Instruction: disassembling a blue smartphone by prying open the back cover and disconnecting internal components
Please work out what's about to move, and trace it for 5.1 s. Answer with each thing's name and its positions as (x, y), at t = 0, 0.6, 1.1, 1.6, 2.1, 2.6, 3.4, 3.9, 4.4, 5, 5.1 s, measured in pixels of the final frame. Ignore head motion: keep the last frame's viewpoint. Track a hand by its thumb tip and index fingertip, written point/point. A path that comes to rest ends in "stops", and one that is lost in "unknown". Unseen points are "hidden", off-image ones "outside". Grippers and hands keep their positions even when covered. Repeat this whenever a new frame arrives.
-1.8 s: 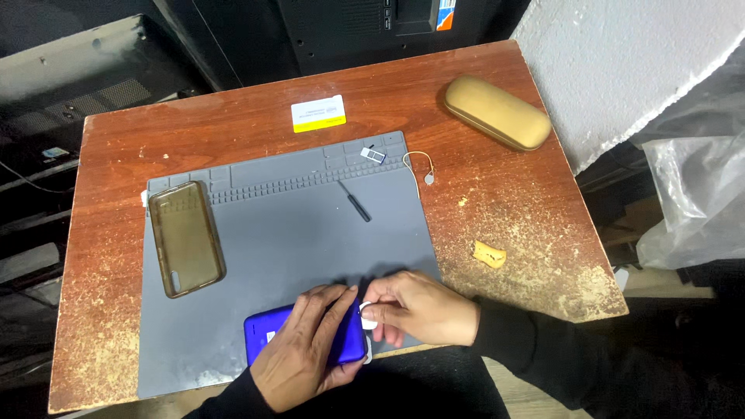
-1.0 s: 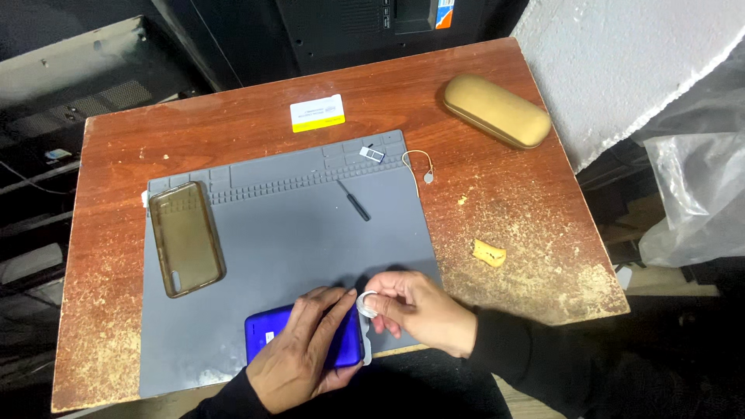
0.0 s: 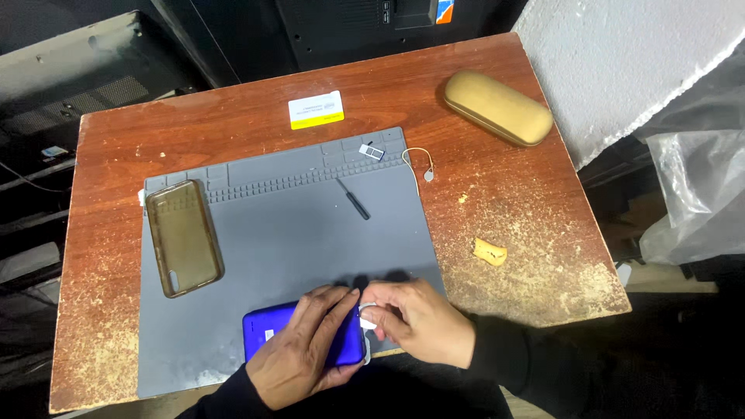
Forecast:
blue smartphone: (304, 334) (300, 329) (300, 333) (302, 333) (300, 330) (301, 314) (300, 314) (315, 310) (319, 309) stops
thin silver pry pick: (368, 317) (362, 308) (357, 309) (365, 309) (364, 306) (365, 317) (334, 315) (329, 303) (332, 304) (322, 352) (322, 357)
left hand: (367, 359)/(354, 292) (356, 345)/(348, 285) (350, 352)/(349, 291) (360, 347)/(356, 290) (357, 334)/(351, 283) (343, 301)/(340, 257) (336, 273)/(332, 260) (341, 248)/(330, 240) (338, 244)/(328, 239) stops
right hand: (364, 310)/(373, 326) (358, 306)/(366, 317) (354, 306)/(362, 316) (359, 306)/(372, 319) (360, 303)/(369, 315) (366, 315)/(370, 321) (339, 314)/(344, 320) (333, 297)/(340, 314) (333, 294)/(344, 318) (321, 336)/(333, 361) (323, 340)/(335, 366)

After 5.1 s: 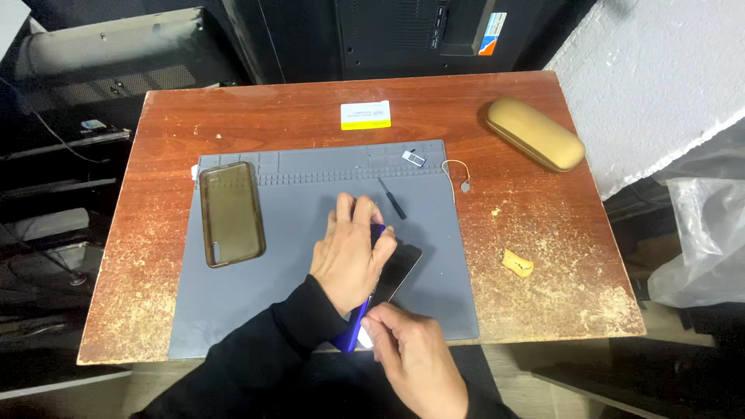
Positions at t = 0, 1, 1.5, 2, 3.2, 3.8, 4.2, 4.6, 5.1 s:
thin silver pry pick: (365, 335) (378, 335) (372, 340) (384, 332) (390, 320) (387, 324) (384, 328) (383, 327) (381, 321)
right hand: (368, 319)/(377, 346) (378, 324)/(390, 350) (372, 327)/(383, 355) (386, 323)/(399, 357) (396, 320)/(394, 337) (393, 321)/(384, 316) (385, 325)/(383, 324) (388, 319)/(387, 336) (385, 310)/(386, 331)

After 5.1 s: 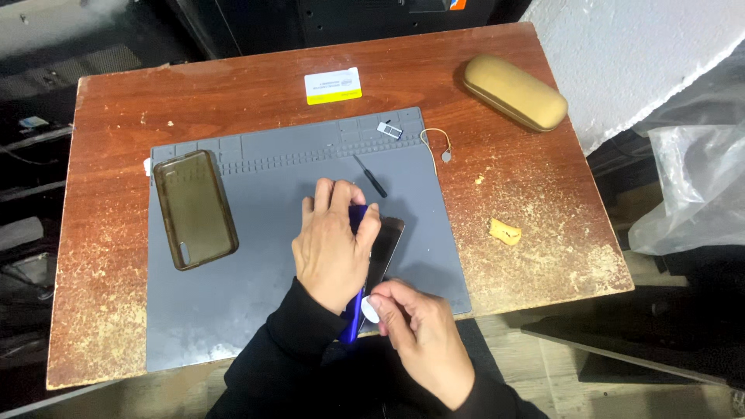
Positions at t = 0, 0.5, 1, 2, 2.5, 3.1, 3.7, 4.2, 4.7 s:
blue smartphone: (365, 274) (361, 271) (362, 272) (370, 272) (380, 291) (392, 292) (394, 294) (386, 287) (382, 285)
thin silver pry pick: (370, 308) (359, 341) (362, 336) (379, 298) (391, 298) (405, 286) (418, 274) (412, 271) (409, 268)
left hand: (372, 206)/(360, 210) (370, 203)/(360, 208) (373, 203)/(360, 208) (384, 206)/(374, 208) (405, 216)/(401, 228) (423, 226)/(416, 239) (437, 238)/(422, 249) (455, 225)/(418, 238) (450, 217)/(412, 232)
right hand: (373, 296)/(376, 318) (362, 323)/(362, 342) (363, 322)/(363, 341) (377, 285)/(389, 307) (393, 281)/(401, 300) (428, 251)/(417, 264) (426, 261)/(418, 280) (423, 257)/(413, 274) (415, 253)/(403, 267)

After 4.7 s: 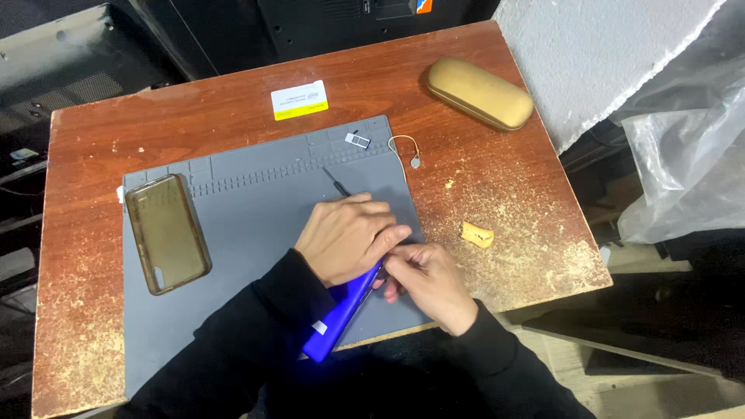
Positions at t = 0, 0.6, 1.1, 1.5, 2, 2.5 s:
blue smartphone: (347, 300) (336, 300) (336, 298) (338, 297) (347, 285) (356, 298)
left hand: (410, 227)/(378, 243) (400, 228)/(357, 236) (406, 246)/(358, 241) (399, 232)/(362, 226) (382, 300)/(338, 245) (389, 320)/(357, 256)
right hand: (385, 264)/(374, 278) (380, 261)/(372, 276) (382, 264)/(369, 271) (384, 260)/(366, 258) (396, 274)/(379, 272) (401, 308)/(383, 302)

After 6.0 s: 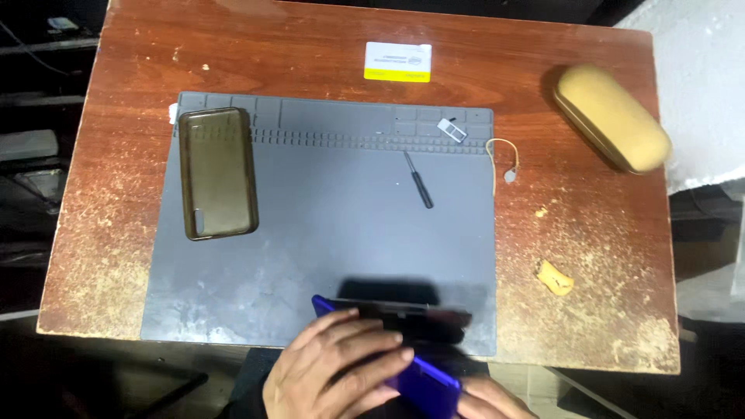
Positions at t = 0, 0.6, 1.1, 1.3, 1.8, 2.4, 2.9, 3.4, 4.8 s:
blue smartphone: (396, 355) (409, 326) (416, 329) (420, 332) (418, 337) (415, 351) (414, 338) (394, 321) (371, 317)
thin silver pry pick: hidden hidden (450, 371) (452, 375) (478, 374) (465, 367) (459, 356) (440, 359) (421, 363)
left hand: (404, 391)/(404, 348) (446, 382)/(446, 290) (439, 376)/(446, 292) (438, 383)/(443, 294) (425, 374)/(442, 299) (434, 405)/(442, 315) (427, 386)/(457, 310) (419, 404)/(447, 312) (401, 390)/(426, 317)
right hand: outside/(441, 407) (448, 382)/(454, 356) (443, 372)/(436, 358) (437, 380)/(444, 365) (490, 386)/(489, 361) (470, 364)/(461, 359) (461, 351)/(456, 351) (444, 351)/(440, 350) (424, 367)/(427, 346)

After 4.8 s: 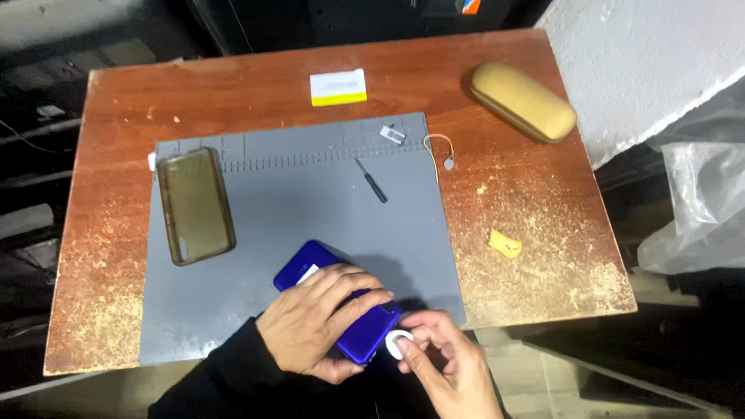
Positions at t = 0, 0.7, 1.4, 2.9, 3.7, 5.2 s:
thin silver pry pick: (398, 343) (368, 355) (370, 355) (385, 352) (392, 344) (388, 339)
left hand: (374, 361)/(388, 294) (360, 360)/(380, 289) (358, 374)/(375, 306) (355, 376)/(364, 336) (359, 374)/(369, 336) (368, 365)/(369, 328)
right hand: (401, 346)/(402, 328) (372, 340)/(366, 347) (372, 344)/(360, 343) (388, 347)/(385, 357) (394, 337)/(393, 352) (389, 331)/(391, 345)

